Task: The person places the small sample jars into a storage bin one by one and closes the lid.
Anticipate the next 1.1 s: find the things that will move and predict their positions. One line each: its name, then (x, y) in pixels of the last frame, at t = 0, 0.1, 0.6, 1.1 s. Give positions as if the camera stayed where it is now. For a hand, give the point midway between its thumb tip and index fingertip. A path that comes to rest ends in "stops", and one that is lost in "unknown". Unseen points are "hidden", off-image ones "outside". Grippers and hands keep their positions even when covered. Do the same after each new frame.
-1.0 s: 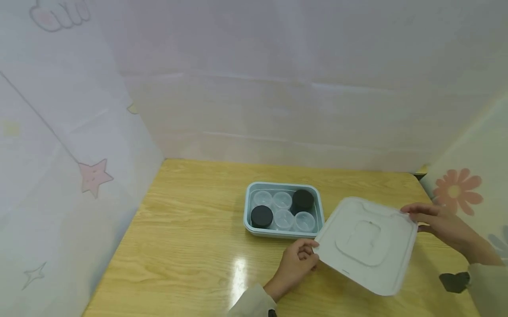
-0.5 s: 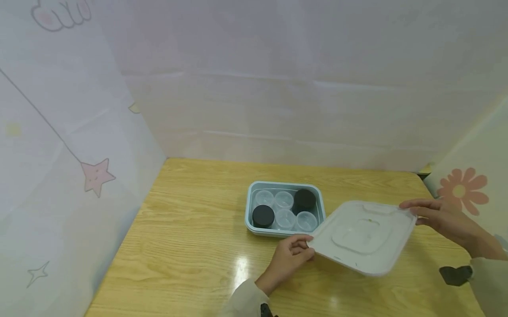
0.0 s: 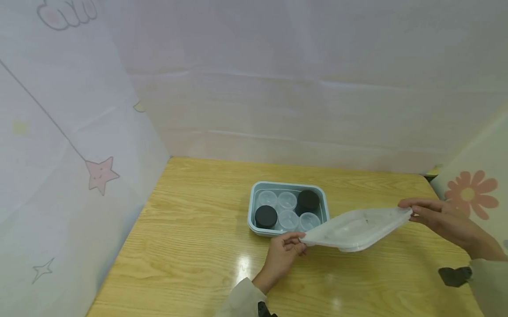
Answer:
white plastic bin lid: (357, 229) (356, 227) (342, 211) hidden
left hand: (312, 242) (310, 240) (300, 233) unknown
right hand: (415, 209) (414, 207) (404, 190) unknown

